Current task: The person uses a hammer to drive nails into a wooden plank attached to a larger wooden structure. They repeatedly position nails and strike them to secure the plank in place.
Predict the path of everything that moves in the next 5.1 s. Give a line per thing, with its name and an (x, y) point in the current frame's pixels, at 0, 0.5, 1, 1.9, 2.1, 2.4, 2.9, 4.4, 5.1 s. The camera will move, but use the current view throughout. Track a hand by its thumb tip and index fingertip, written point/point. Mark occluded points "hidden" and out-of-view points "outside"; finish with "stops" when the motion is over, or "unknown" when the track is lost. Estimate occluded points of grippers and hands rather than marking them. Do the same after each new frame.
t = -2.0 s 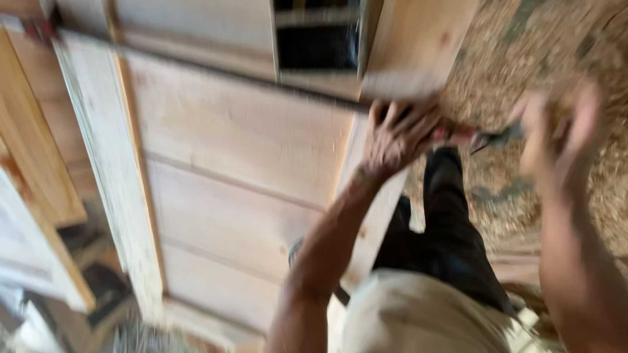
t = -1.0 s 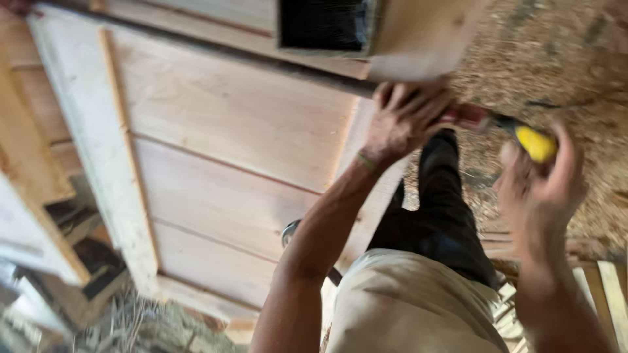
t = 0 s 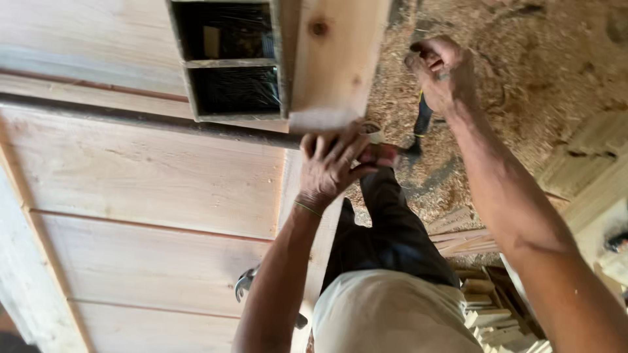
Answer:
claw hammer with dark wooden handle: (265, 296) (265, 296) (265, 296) (265, 296) (265, 296) (265, 284) (229, 300) (258, 260) (384, 149)
yellow and black screwdriver: (423, 116) (416, 176) (456, 129) (402, 173) (397, 184) stops
bunch of small metal nails: hidden hidden hidden hidden hidden hidden (277, 19) (248, 313) hidden
left hand: (376, 169)/(366, 136) (388, 144)/(376, 108) (397, 151)/(379, 112) (288, 196)/(265, 170) (238, 273)/(213, 274) (297, 279)/(266, 285) (258, 274)/(238, 282) (237, 313)/(237, 311) (289, 129)/(289, 125)
right hand: (410, 51)/(413, 45) (423, 162)/(407, 183) (466, 82)/(468, 105) (404, 139)/(396, 156) (370, 108)/(376, 96) (283, 39)/(287, 26) (279, 37)/(280, 29) (274, 257)/(278, 235) (408, 175)/(405, 179)

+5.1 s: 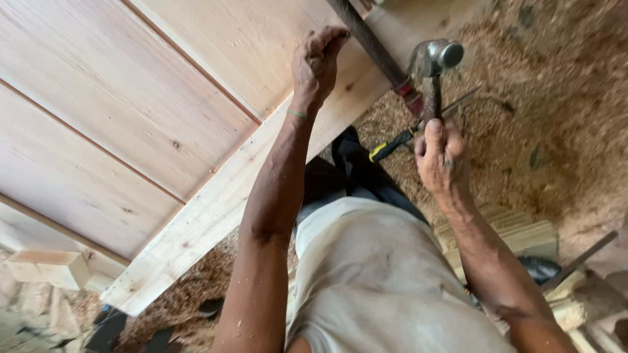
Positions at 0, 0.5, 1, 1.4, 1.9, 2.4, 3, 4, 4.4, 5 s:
claw hammer with dark wooden handle: (433, 88) (407, 70) (377, 64) (365, 35) (421, 67) (383, 30) (297, 109) (326, 110) (295, 127) (255, 169)
bunch of small metal nails: hidden hidden hidden (306, 119) (310, 137) (304, 147) (325, 134) (274, 107) (277, 101) hidden
left hand: (343, 34)/(345, 31) (345, 34)/(350, 33) (353, 37)/(357, 32) (293, 98)/(299, 89) (312, 136)/(313, 127) (296, 142)/(300, 139) (313, 133)/(316, 131) (275, 113)/(274, 112) (278, 105)/(278, 101) (270, 102)/(276, 100)
right hand: (431, 122)/(419, 130) (401, 103)/(413, 99) (398, 83)/(407, 74) (391, 66)/(400, 60) (441, 71)/(424, 67) (408, 52)/(426, 45) (329, 130)/(335, 125) (354, 126)/(361, 122) (343, 137)/(352, 130) (292, 146)/(298, 123)

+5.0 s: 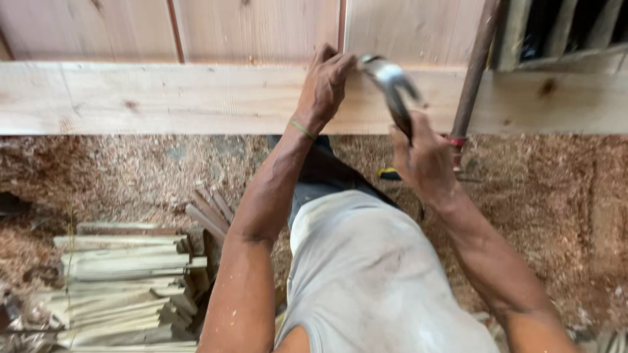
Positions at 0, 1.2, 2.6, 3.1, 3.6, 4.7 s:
claw hammer with dark wooden handle: (394, 98) (409, 138) outside outside outside outside
bunch of small metal nails: hidden (276, 96) outside hidden hidden hidden
left hand: (353, 60)/(356, 64) (275, 68)/(284, 77) outside unknown
right hand: (395, 111)/(407, 97) (391, 122)/(398, 123) outside outside outside outside

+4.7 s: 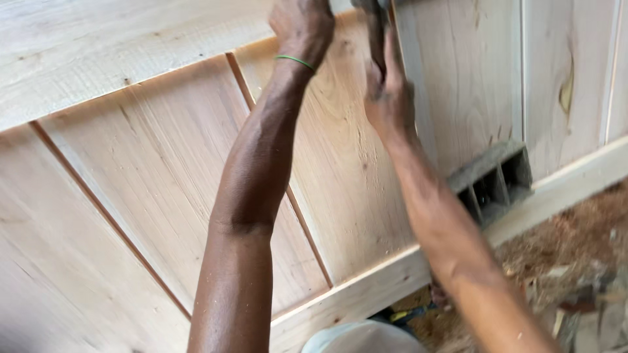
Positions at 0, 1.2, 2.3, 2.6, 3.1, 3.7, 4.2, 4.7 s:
claw hammer with dark wooden handle: (375, 34) (362, 146) (291, 53) (292, 59) (309, 24) (314, 6) (324, 151) (425, 219)
left hand: outside/(316, 8) (241, 144)/(241, 147) (257, 30)/(257, 30) (258, 28)/(259, 28) (192, 19)/(185, 2) (186, 16)/(169, 4) (236, 124)/(230, 130) (385, 289)/(380, 274)
right hand: (371, 72)/(399, 35) (363, 172)/(368, 149) (309, 102)/(312, 91) (308, 98)/(314, 86) (322, 91)/(322, 92) (319, 60)/(323, 80) (327, 185)/(331, 188) (440, 233)/(439, 230)

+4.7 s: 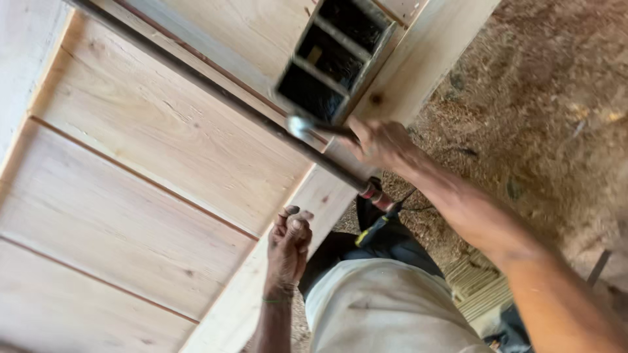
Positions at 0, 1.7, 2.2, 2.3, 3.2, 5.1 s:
claw hammer with dark wooden handle: (326, 129) hidden (418, 100) (423, 99) (366, 110) outside
left hand: (298, 219)/(296, 206) (393, 173)/(398, 174) (332, 133)/(328, 128) (330, 132)/(326, 128) (336, 122)/(327, 116) unknown
right hand: (344, 134)/(356, 131) outside (441, 129)/(446, 136) (444, 132)/(446, 134) (395, 122)/(400, 115) outside

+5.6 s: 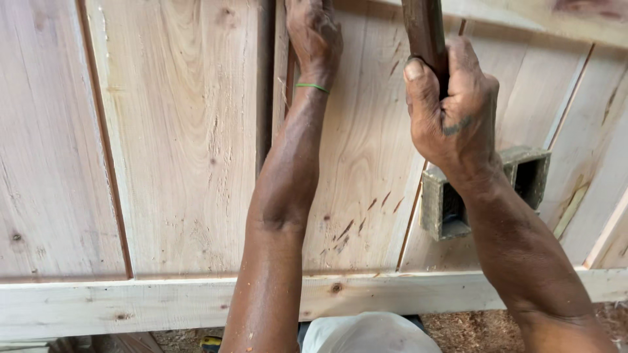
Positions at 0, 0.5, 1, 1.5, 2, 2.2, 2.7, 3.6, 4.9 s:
claw hammer with dark wooden handle: (425, 34) (398, 0) outside (387, 8) (366, 189) stops
yellow and black screwdriver: (211, 343) (211, 343) (211, 343) (211, 343) (211, 343) (249, 331) (253, 327) (242, 315) hidden
three-compartment wooden nail box: (486, 192) (486, 192) (486, 192) (486, 192) (486, 192) (486, 192) (486, 192) (486, 216) (519, 249)
left hand: outside/(324, 11) outside outside (303, 9)/outside (213, 320)/(224, 315) (234, 311)/(237, 306) (223, 316)/(231, 300) (223, 296)/(234, 290) (318, 352)/(320, 332)
right hand: (412, 77)/(419, 79) (388, 37)/(396, 28) (376, 32)/(388, 39) (391, 28)/(395, 28) (382, 242)/(386, 223) (387, 289)/(388, 278) (456, 261)/(464, 256) (482, 238)/(487, 229) (376, 346)/(373, 330)

